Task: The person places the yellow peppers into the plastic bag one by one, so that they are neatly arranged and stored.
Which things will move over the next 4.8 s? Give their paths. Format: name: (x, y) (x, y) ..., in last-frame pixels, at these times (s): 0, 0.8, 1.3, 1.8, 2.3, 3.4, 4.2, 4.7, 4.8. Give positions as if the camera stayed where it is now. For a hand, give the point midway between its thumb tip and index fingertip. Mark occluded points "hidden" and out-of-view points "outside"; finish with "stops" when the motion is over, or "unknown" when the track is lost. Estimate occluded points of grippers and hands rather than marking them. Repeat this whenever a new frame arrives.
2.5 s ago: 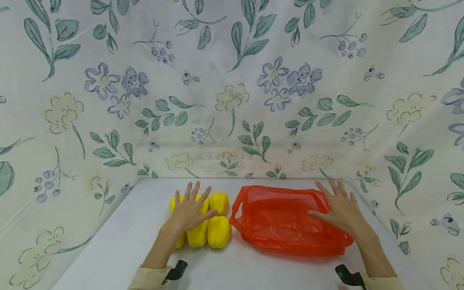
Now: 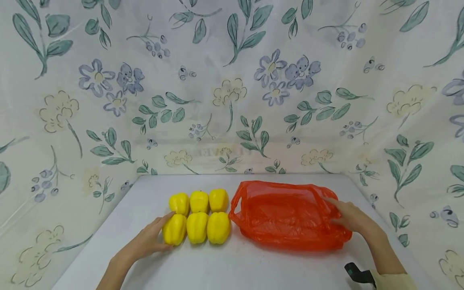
yellow bell pepper: (175, 230) (169, 223) (187, 210) (219, 206) (251, 205) (295, 202) (297, 203) (305, 204) (305, 203)
left hand: (169, 231) (164, 224) (184, 212) (215, 207) (247, 205) (292, 203) (295, 204) (303, 204) (304, 204)

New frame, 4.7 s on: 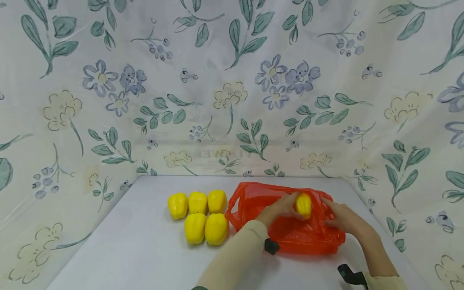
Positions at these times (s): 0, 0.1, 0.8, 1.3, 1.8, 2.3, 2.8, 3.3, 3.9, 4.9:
left hand: (301, 207) (302, 207) (292, 207) (251, 206) (208, 214) (194, 219) (191, 226) (191, 227) (192, 228) (185, 220)

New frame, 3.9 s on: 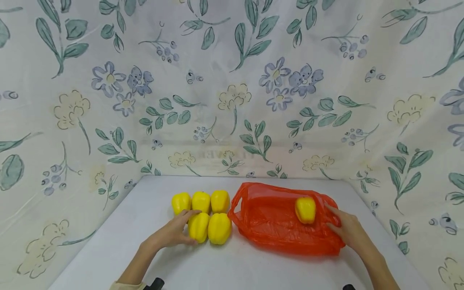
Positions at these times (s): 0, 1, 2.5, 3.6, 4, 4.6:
yellow bell pepper: (199, 227) (194, 219) (235, 216) (273, 215) (279, 216) (281, 210)
left hand: (195, 227) (189, 219) (230, 216) (269, 216) (275, 215) (280, 209)

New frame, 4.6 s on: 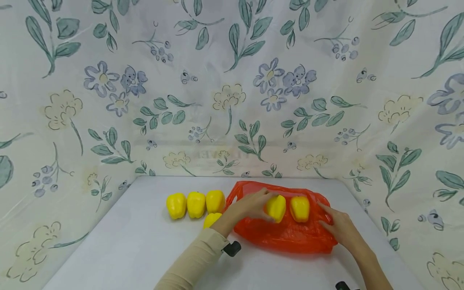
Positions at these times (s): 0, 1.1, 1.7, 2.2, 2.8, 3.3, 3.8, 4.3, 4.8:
left hand: (274, 208) (276, 204) (275, 204) (275, 204) (262, 213) (234, 213) (215, 220) (212, 225) (210, 227)

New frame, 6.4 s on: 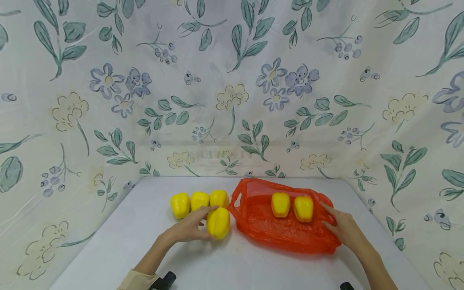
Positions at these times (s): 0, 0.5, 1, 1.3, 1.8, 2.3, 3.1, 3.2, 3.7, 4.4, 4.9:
yellow bell pepper: (218, 223) (217, 209) (223, 202) (232, 199) (249, 195) (257, 197) (260, 200) stops
left hand: (212, 222) (210, 210) (217, 202) (226, 199) (245, 195) (252, 196) (256, 198) (255, 199) (256, 199) (255, 200) (252, 201)

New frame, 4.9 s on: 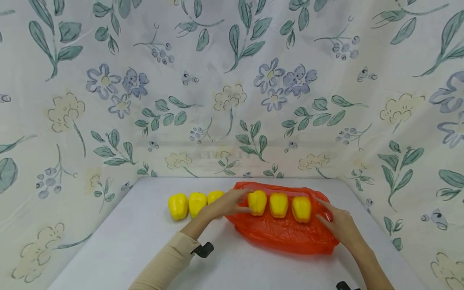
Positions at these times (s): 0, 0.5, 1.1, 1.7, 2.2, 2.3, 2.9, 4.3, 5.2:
yellow bell pepper: (178, 206) (178, 206) (178, 206) (178, 206) (178, 205) (178, 206) (178, 206) (174, 195) (200, 183)
left hand: (250, 201) (213, 202) (179, 201) (174, 203) (175, 205) (175, 206) (175, 206) (170, 193) (197, 183)

